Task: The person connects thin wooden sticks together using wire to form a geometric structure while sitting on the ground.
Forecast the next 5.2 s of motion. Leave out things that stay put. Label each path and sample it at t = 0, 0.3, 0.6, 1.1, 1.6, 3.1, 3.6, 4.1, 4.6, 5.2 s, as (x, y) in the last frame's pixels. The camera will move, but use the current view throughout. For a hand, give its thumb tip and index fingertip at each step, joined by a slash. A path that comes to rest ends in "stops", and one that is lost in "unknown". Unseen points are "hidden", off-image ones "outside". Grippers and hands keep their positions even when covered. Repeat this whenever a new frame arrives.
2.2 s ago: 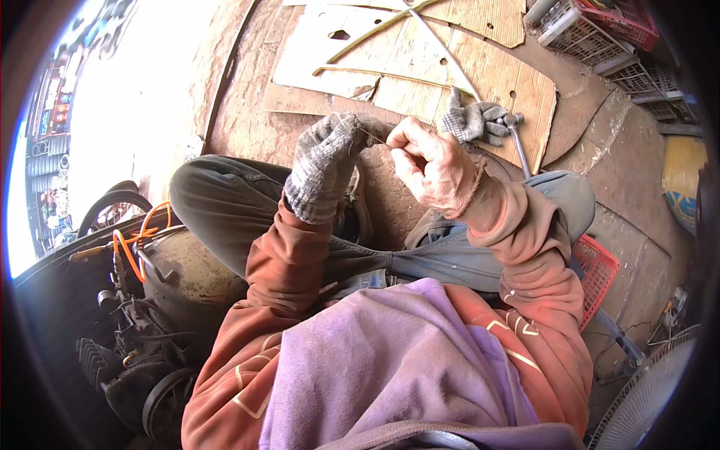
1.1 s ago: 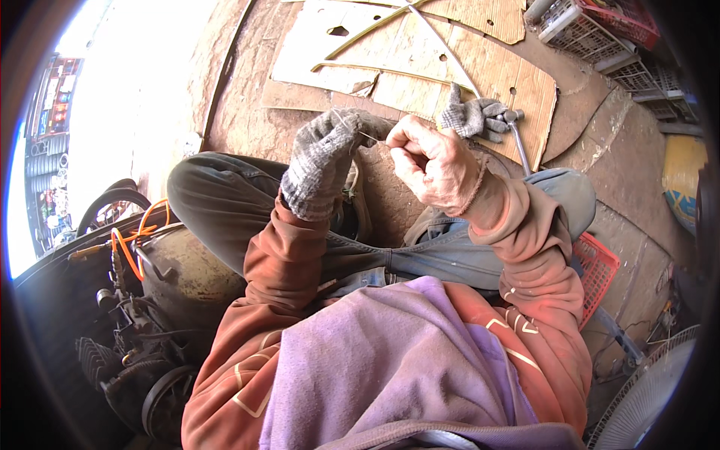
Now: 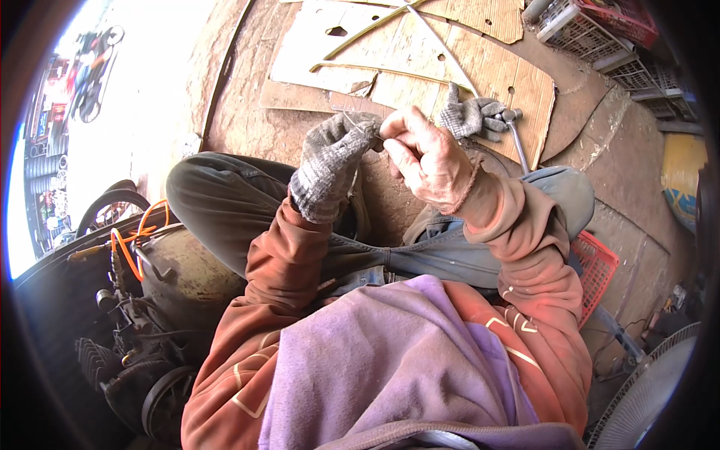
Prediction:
thin metal needle with thread: (378, 136) (379, 138) (383, 128) (445, 113) (457, 110) (376, 137) (379, 140) (379, 140) (377, 147) (383, 138)
left hand: (367, 130)/(374, 125) (382, 149)/(381, 140) (394, 141)/(388, 144) (376, 132)/(382, 128) (360, 122)/(366, 123) (356, 131)/(370, 138) (372, 141)/(380, 143) (378, 142)/(376, 144) (353, 134)/(370, 145) (395, 149)/(388, 153)
right hand: (391, 143)/(386, 138) (392, 147)/(384, 135) (403, 118)/(403, 116) (516, 60)/(506, 62) (534, 60)/(533, 47) (399, 143)/(391, 142) (396, 147)/(390, 146) (394, 143)/(387, 133) (401, 144)/(396, 130) (403, 132)/(404, 138)

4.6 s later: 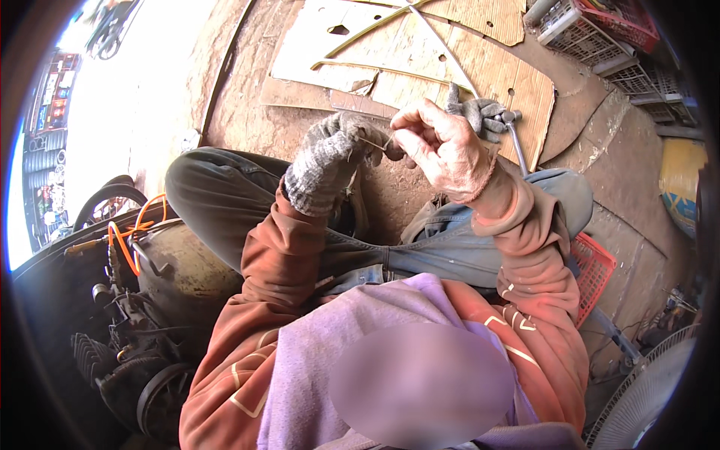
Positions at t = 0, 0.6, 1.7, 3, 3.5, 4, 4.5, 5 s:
thin metal needle with thread: (377, 144) (383, 135) (467, 88) (371, 138) (383, 135) (415, 113) (436, 112) (379, 132)
left hand: (353, 130)/(370, 142) (395, 146)/(387, 150) (360, 128)/(366, 133) (370, 147)/(357, 152) (374, 137)/(375, 146) (382, 135)/(383, 141) (366, 134)/(375, 122) (352, 123)/(359, 146)
right hand: (400, 142)/(396, 127) (403, 129)/(404, 135) (548, 60)/(545, 53) (390, 146)/(380, 147) (393, 144)/(384, 129) (463, 73)/(454, 73) (514, 59)/(511, 55) (401, 136)/(392, 130)

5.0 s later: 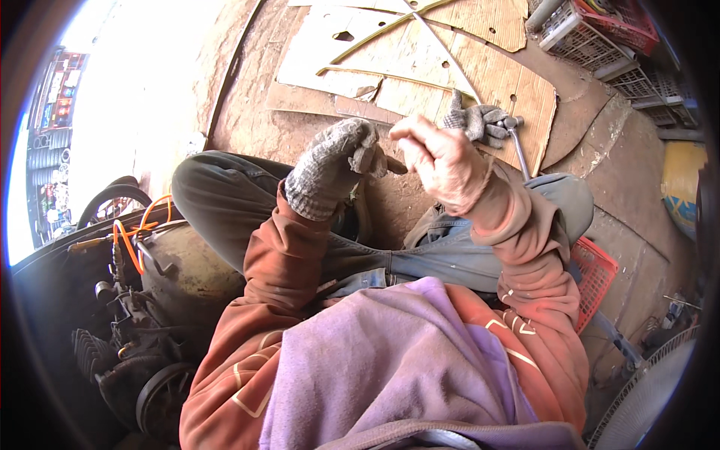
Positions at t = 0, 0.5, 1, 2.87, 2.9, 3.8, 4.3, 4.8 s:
thin metal needle with thread: (384, 138) (384, 146) (380, 144) hidden hidden (375, 145) (388, 140) (419, 121)
left hand: (357, 129)/(364, 152) (359, 131)/(366, 155) (370, 134)/(380, 157) (355, 130)/(369, 128) (353, 129)/(370, 129) (359, 143)/(377, 150) (384, 146)/(384, 153) (389, 149)/(385, 154)
right hand: (405, 143)/(397, 136) (399, 151)/(394, 145) (397, 148)/(391, 143) (457, 96)/(455, 90) (431, 112)/(429, 103) (396, 151)/(390, 148) (399, 151)/(394, 133) (458, 83)/(448, 87)

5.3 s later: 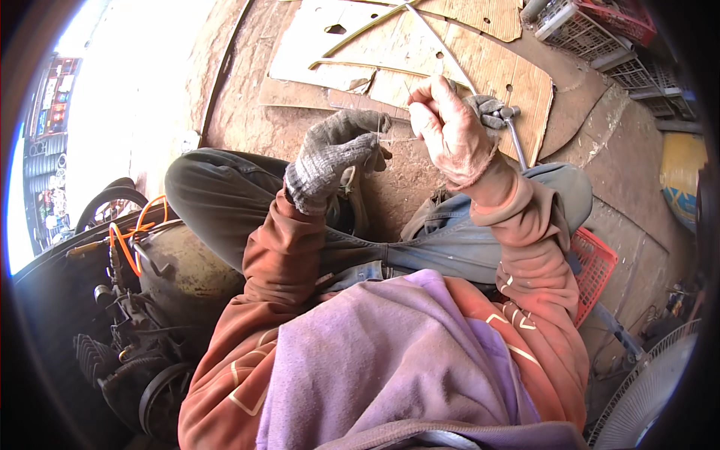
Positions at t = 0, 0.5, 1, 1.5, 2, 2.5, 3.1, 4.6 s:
thin metal needle with thread: (401, 138) (394, 139) (429, 110) (387, 120) (378, 133) (371, 136) (385, 134) (399, 149)
left hand: (375, 137)/(380, 131) (370, 131)/(372, 126) (365, 130)/(372, 132) (347, 126)/(365, 131) (351, 124)/(370, 127) (353, 125)/(370, 139) (385, 138)/(381, 145) (394, 157)/(393, 141)
right hand: (416, 105)/(412, 98) (409, 120)/(409, 119) (489, 58)/(485, 56) (412, 124)/(404, 121) (399, 140)/(394, 138) (389, 142)/(384, 142) (391, 135)/(388, 126) (398, 127)/(397, 123)

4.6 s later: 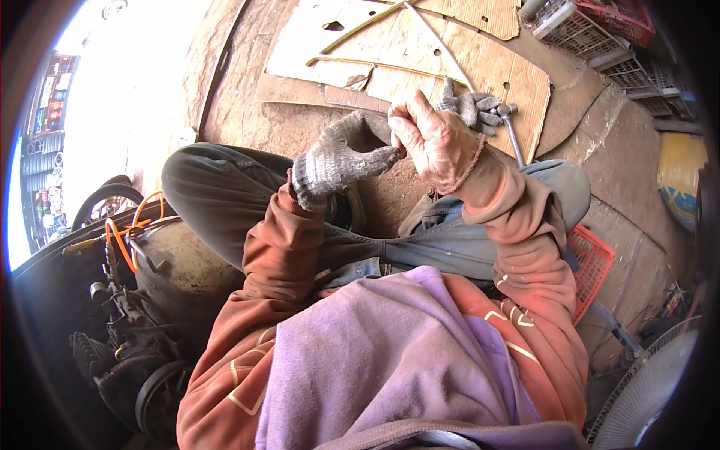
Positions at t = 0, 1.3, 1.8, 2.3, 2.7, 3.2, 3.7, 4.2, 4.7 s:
thin metal needle with thread: (397, 144) (356, 51) (388, 45) (334, 88) (335, 96) (334, 100) (332, 100) (337, 102) (338, 104)
left hand: (392, 152)/(391, 137) (314, 94)/(324, 94) (308, 93)/(318, 91) (311, 92)/(329, 104) (311, 87)/(326, 106) (319, 93)/(332, 113) (313, 91)/(326, 107) (327, 100)/(333, 117) (346, 111)/(341, 122)
right hand: (396, 121)/(396, 118) outside/(368, 12) outside (358, 103)/(351, 97) (363, 105)/(355, 102) (358, 110)/(353, 107) (357, 110)/(352, 108) (351, 109)/(349, 104) (348, 114)/(342, 100)

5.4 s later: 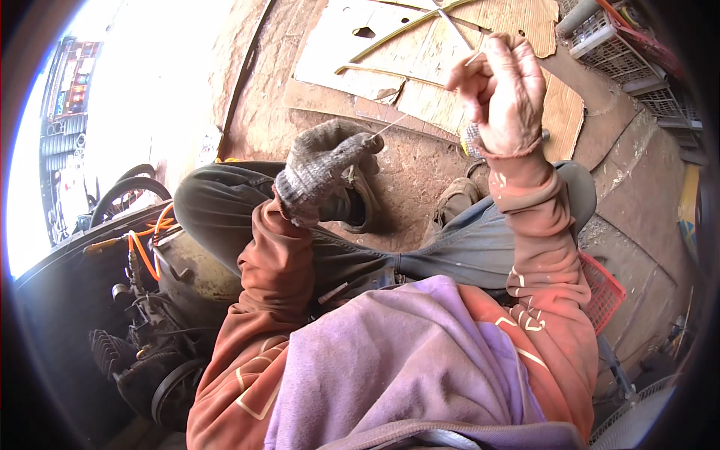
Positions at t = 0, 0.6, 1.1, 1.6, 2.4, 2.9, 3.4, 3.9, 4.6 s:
thin metal needle with thread: (414, 108) (387, 112) (361, 138) (362, 137) (400, 121) (384, 133) (372, 142) (367, 141) (361, 152)
left hand: (372, 144)/(373, 148) (355, 133)/(361, 141) (345, 127)/(359, 140) (356, 132)/(367, 150) (382, 142)/(377, 148) (360, 134)/(363, 141) (342, 130)/(358, 140) (340, 135)/(364, 139) (359, 166)/(366, 168)
right hand: (498, 40)/(481, 43) (415, 109)/(411, 110) (387, 150)/(382, 145) (384, 145)/(379, 143) (448, 75)/(436, 81) (491, 46)/(484, 45) (395, 146)/(387, 146) (393, 152)/(386, 147) (381, 156)/(374, 152)

